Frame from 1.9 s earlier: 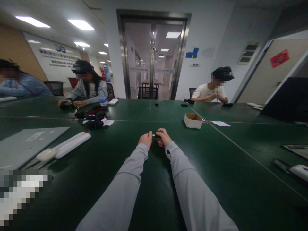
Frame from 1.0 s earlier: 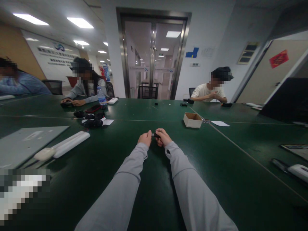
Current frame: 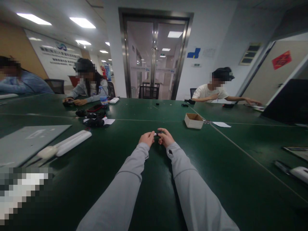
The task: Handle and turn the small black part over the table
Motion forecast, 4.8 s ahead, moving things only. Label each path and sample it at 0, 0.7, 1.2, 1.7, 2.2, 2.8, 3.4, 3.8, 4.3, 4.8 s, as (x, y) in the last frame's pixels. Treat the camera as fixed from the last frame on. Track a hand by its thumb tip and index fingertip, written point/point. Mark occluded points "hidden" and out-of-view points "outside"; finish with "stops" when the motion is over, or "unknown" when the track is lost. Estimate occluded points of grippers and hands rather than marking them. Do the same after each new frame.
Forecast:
left hand: (154, 131)/(154, 140) (154, 131)/(154, 138) (154, 132)/(154, 139) (154, 131)/(154, 140) (155, 133)/(154, 136) (153, 131)/(153, 139) (150, 130)/(151, 140) (152, 131)/(152, 138) (155, 134)/(153, 133) (153, 132)/(152, 132)
right hand: (158, 134)/(159, 129) (158, 134)/(159, 129) (158, 134)/(158, 130) (158, 134)/(158, 130) (157, 134)/(158, 131) (155, 136)/(155, 133) (154, 139)/(155, 133) (155, 136)/(155, 132) (157, 132)/(156, 133) (157, 131)/(157, 133)

